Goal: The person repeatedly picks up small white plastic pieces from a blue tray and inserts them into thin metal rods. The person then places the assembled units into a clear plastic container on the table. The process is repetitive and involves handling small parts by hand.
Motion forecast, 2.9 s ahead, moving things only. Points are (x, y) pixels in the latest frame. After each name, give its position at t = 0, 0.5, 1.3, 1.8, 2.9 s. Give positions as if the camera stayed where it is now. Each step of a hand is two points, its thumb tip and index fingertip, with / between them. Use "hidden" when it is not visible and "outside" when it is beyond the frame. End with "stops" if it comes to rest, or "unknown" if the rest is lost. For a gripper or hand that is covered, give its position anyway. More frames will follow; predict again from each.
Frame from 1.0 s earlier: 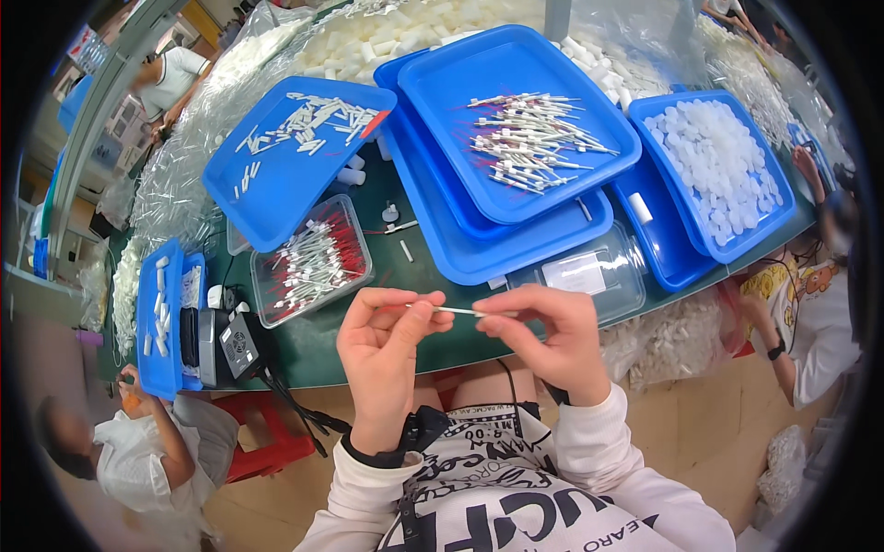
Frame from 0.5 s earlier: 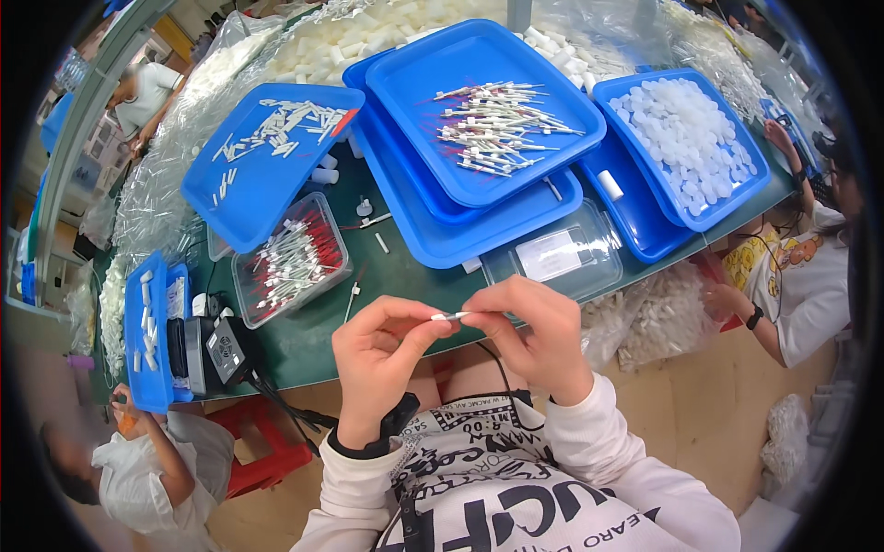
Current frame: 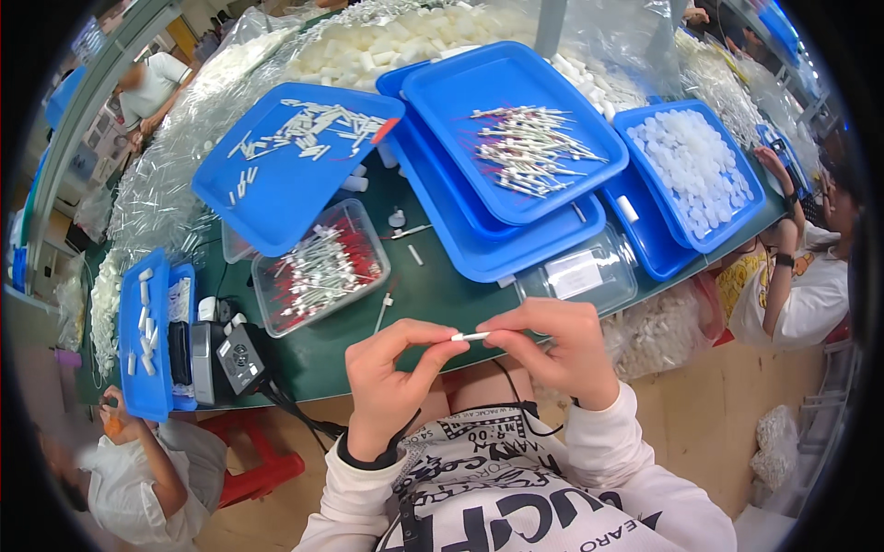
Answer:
thin white rod assembly: (471, 337) (524, 135) hidden hidden hidden
white plastic part with red wires: hidden hidden (273, 278) (307, 317) hidden
small white plastic sleeve: hidden hidden hidden (376, 275) (437, 278)
left hand: (457, 341)/(450, 334) (325, 275)/(333, 259) (255, 282)/(258, 275) (284, 323)/(281, 308) (332, 275)/(329, 266)
right hand: (492, 337)/(491, 324) (525, 135)/(537, 130) (342, 146)/(337, 140) (383, 290)/(366, 270) (435, 285)/(434, 279)

